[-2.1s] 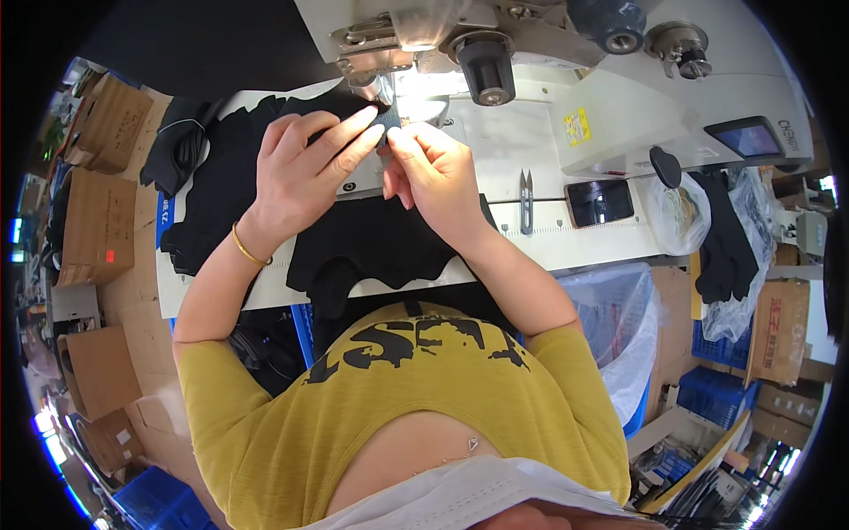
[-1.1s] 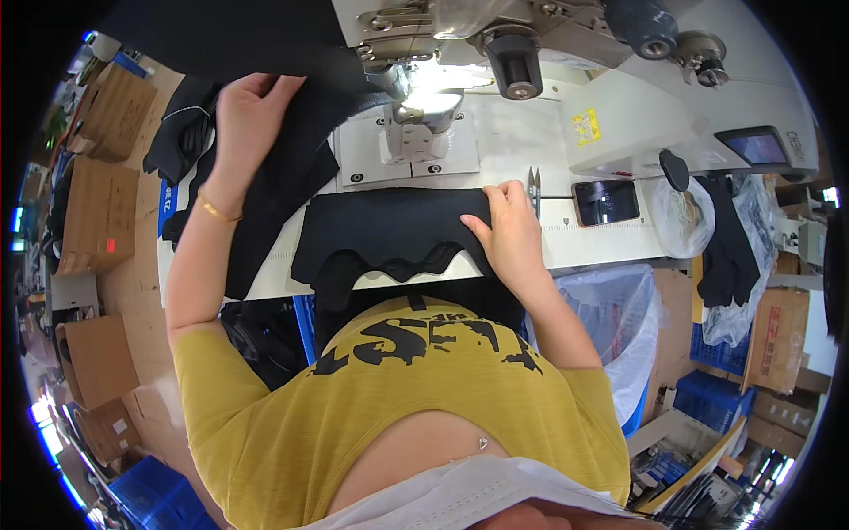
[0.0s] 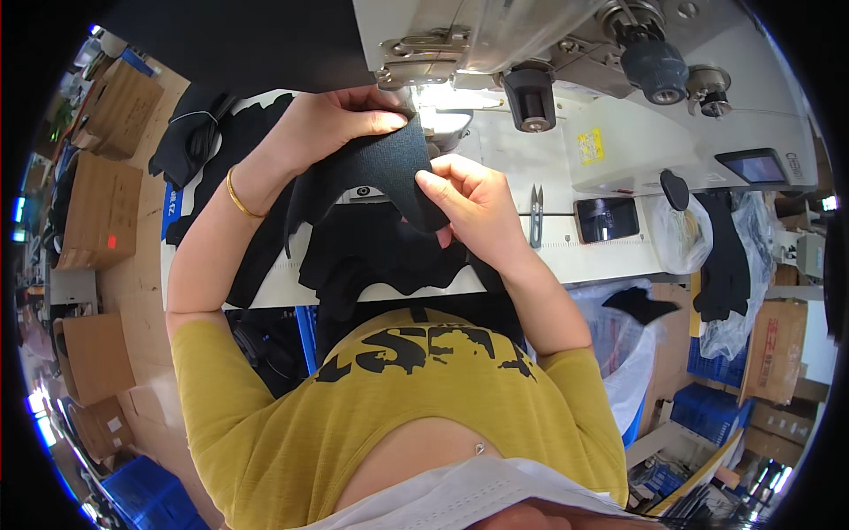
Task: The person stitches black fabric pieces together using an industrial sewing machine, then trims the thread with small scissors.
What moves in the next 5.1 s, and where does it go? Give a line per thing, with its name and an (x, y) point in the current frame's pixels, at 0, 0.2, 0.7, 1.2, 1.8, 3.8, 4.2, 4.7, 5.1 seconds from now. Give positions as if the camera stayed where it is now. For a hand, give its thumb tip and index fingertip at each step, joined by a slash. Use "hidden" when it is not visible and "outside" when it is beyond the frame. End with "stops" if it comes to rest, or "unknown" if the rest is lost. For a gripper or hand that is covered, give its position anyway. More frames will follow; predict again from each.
black fabric piece: (371, 162) (373, 158) (387, 150) (359, 120) (289, 131) (384, 189) (370, 155) (303, 126) (292, 115)
left hand: (400, 125)/(398, 115) (401, 119)/(401, 109) (377, 128)/(376, 108) (383, 189)/(402, 168) (378, 122)/(394, 106) (380, 159)/(377, 131) (367, 202)/(400, 176) (353, 140)/(391, 115) (350, 130)/(384, 100)
right hand: (422, 176)/(415, 184) (420, 175)/(413, 184) (433, 199)/(426, 218) (419, 174)/(408, 198) (412, 160)/(398, 175) (421, 186)/(410, 202) (427, 174)/(416, 198) (417, 164)/(406, 181) (422, 175)/(413, 190)

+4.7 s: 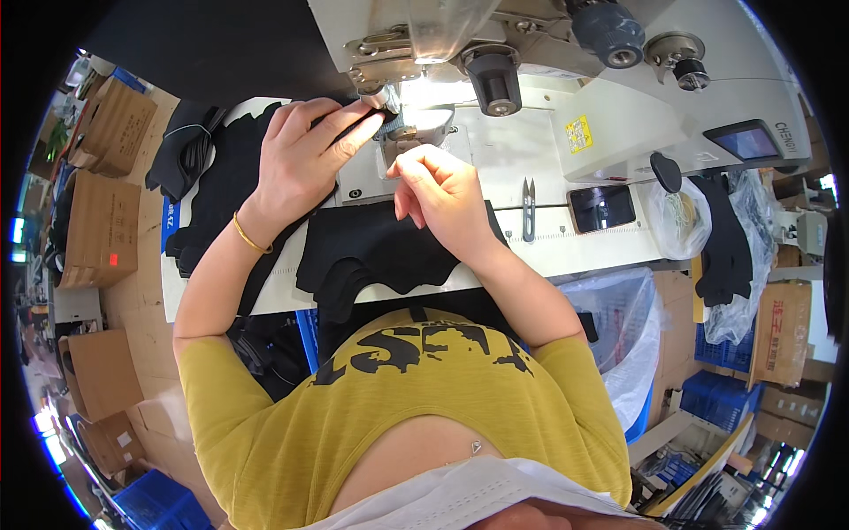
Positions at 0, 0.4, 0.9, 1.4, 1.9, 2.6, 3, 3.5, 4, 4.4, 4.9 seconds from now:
black fabric piece: (285, 132) (274, 123) (315, 119) (260, 172) (229, 168) stops
black fabric piece: (385, 242) (385, 242) (385, 242) (381, 241) (423, 245) (356, 158) (380, 155) (323, 132) (271, 138) (262, 136) (338, 199)
left hand: (339, 144)/(374, 117) (336, 134)/(366, 103) (337, 162)/(308, 79) (274, 213)/(267, 151) (422, 232)/(430, 199) (375, 111)/(380, 106) (362, 159)/(368, 131) (362, 176)/(382, 158) (358, 124)/(374, 110) (356, 109)/(355, 96) (326, 145)/(320, 108)
right hand: (403, 163)/(393, 180) (409, 174)/(401, 189) (451, 228)/(474, 184) (452, 227)/(481, 191) (444, 228)/(450, 202) (401, 164)/(390, 179) (423, 192)/(408, 211) (399, 161)/(388, 185) (393, 165)/(380, 179) (390, 168)/(376, 183) (364, 248)/(352, 236)

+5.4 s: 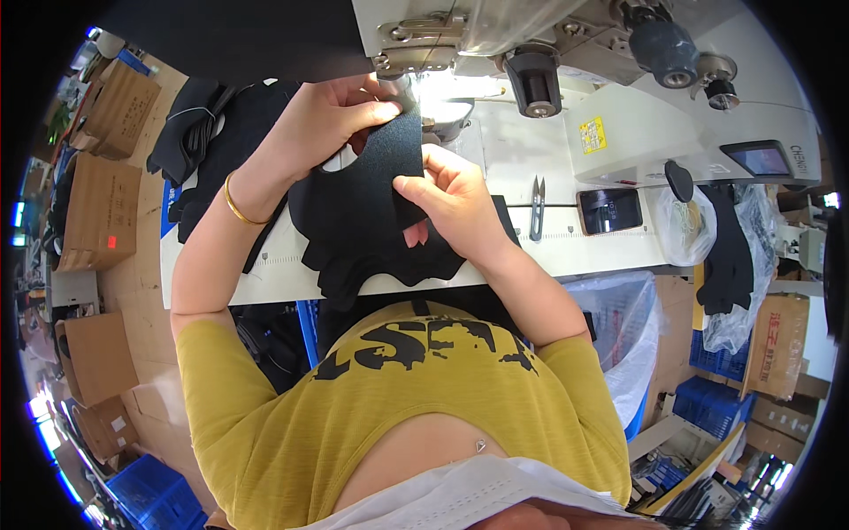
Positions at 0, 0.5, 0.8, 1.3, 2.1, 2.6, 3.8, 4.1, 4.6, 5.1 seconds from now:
black fabric piece: (365, 192) (379, 181) (379, 165) (323, 115) (334, 116) (294, 139) (251, 168) stops
black fabric piece: (411, 254) (411, 254) (411, 254) (411, 254) (411, 254) (411, 254) (377, 257) (386, 289) (363, 232) (367, 150)
left hand: (395, 111)/(392, 108) (381, 113)/(373, 95) (386, 220)/(407, 198) (365, 157)/(392, 127) (340, 157)/(330, 71) (297, 176)/(288, 95) (372, 148)/(377, 143) (391, 198)/(393, 199) (375, 199)/(375, 194) (391, 103)/(396, 100)
right hand: (394, 182)/(424, 190) (415, 176)/(409, 180) (437, 183)/(427, 202) (422, 139)/(410, 158) (477, 225)/(497, 201) (479, 227)/(499, 192) (409, 271)/(418, 239) (417, 230)/(422, 212) (419, 224)/(426, 215) (408, 143)/(411, 156)

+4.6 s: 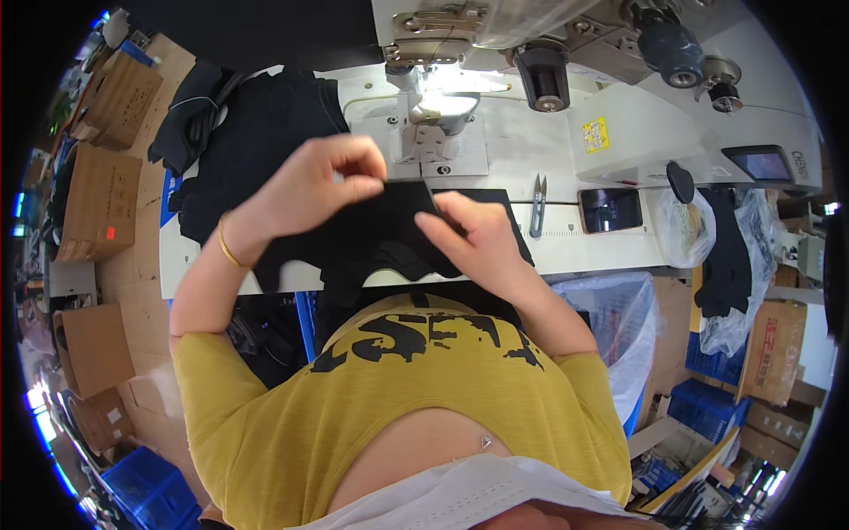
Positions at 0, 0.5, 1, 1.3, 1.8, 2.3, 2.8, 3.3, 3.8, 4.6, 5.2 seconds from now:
black fabric piece: (365, 225) (371, 143) (372, 136) (386, 132) (315, 112) (285, 117) (300, 130) (379, 204) (372, 194) (363, 126) (298, 98)
left hand: (377, 192)/(378, 187) (396, 96)/(401, 94) (397, 94)/(404, 85) (360, 157)/(366, 144) (384, 155)/(403, 134) (379, 103)/(395, 90) (314, 90)/(306, 68) (388, 123)/(389, 124) (395, 93)/(396, 91) (369, 174)/(400, 142) (361, 111)/(391, 90)
right hand: (421, 219)/(428, 209) (412, 137)/(415, 150) (411, 133)/(429, 161) (438, 185)/(425, 205) (416, 139)/(405, 169) (410, 143)/(395, 161) (360, 229)/(344, 221) (400, 165)/(397, 168) (397, 135)/(385, 133) (428, 133)/(413, 158) (416, 152)/(406, 165)

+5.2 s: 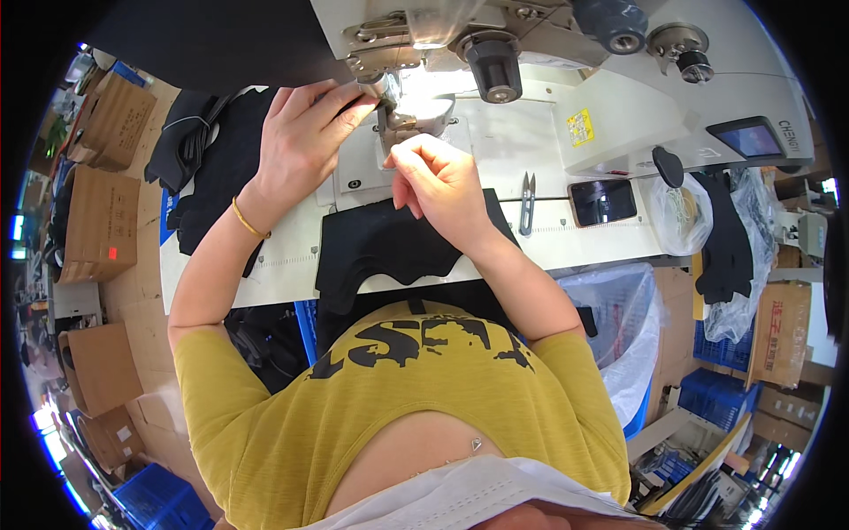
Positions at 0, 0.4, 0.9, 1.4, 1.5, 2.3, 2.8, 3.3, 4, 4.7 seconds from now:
black fabric piece: (279, 113) (316, 130) (236, 140) stops
black fabric piece: (395, 241) (395, 241) (399, 211) (355, 151) (357, 148) (332, 120) (272, 126) (261, 134) (345, 168) (362, 197)
left hand: (343, 121)/(369, 98) (330, 171)/(333, 87) (377, 200)/(384, 153) (381, 109)/(382, 105) (380, 106)/(381, 104) (370, 183)/(390, 164) (360, 132)/(379, 112) (364, 109)/(372, 98) (313, 151)/(312, 114) (377, 108)/(376, 104)
right hand: (397, 156)/(389, 170) (480, 219)/(500, 197) (445, 197)/(456, 178) (404, 159)/(392, 171) (404, 156)/(391, 168) (407, 167)/(396, 192) (398, 146)/(384, 161) (385, 168)/(370, 178) (371, 229)/(375, 220) (378, 144)/(360, 145)

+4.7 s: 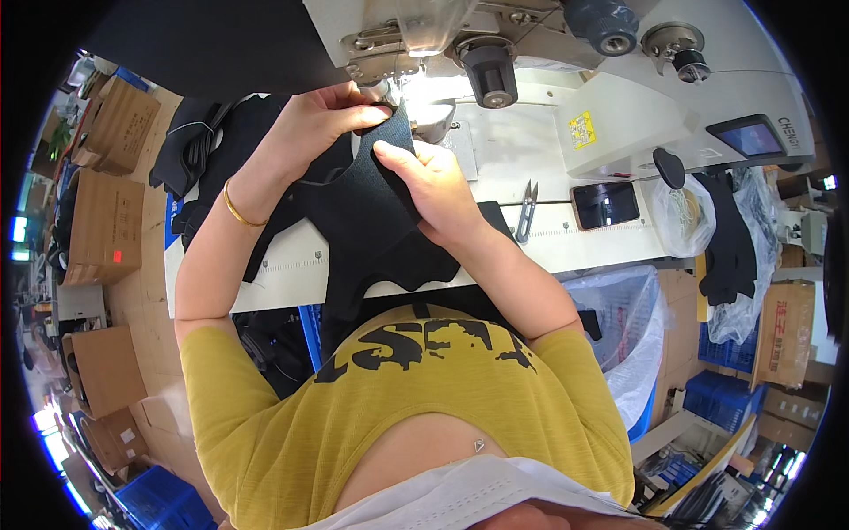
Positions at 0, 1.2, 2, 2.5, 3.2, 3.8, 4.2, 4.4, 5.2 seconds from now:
black fabric piece: (365, 201) (346, 144) (311, 145) (309, 153) (269, 176) stops
black fabric piece: (405, 262) (405, 262) (405, 262) (405, 262) (409, 258) (302, 159) (355, 167) (353, 154) (342, 135)
small metal thread scissors: (527, 212) (527, 212) (527, 212) (532, 202) (541, 163) stops
left hand: (380, 113)/(379, 109) (355, 195)/(381, 154) (332, 121)/(367, 96) (342, 159)/(340, 83) (377, 224)/(381, 171) (326, 162)/(322, 152) (380, 128)/(378, 118) (380, 115)/(383, 99) (379, 204)/(389, 192)
right hand: (381, 149)/(363, 150) (407, 148)/(397, 169) (443, 163)/(433, 174) (526, 206)/(544, 202) (487, 224)/(496, 207) (467, 210)/(469, 204) (411, 184)/(409, 188) (411, 168)/(408, 177) (415, 193)/(408, 212)

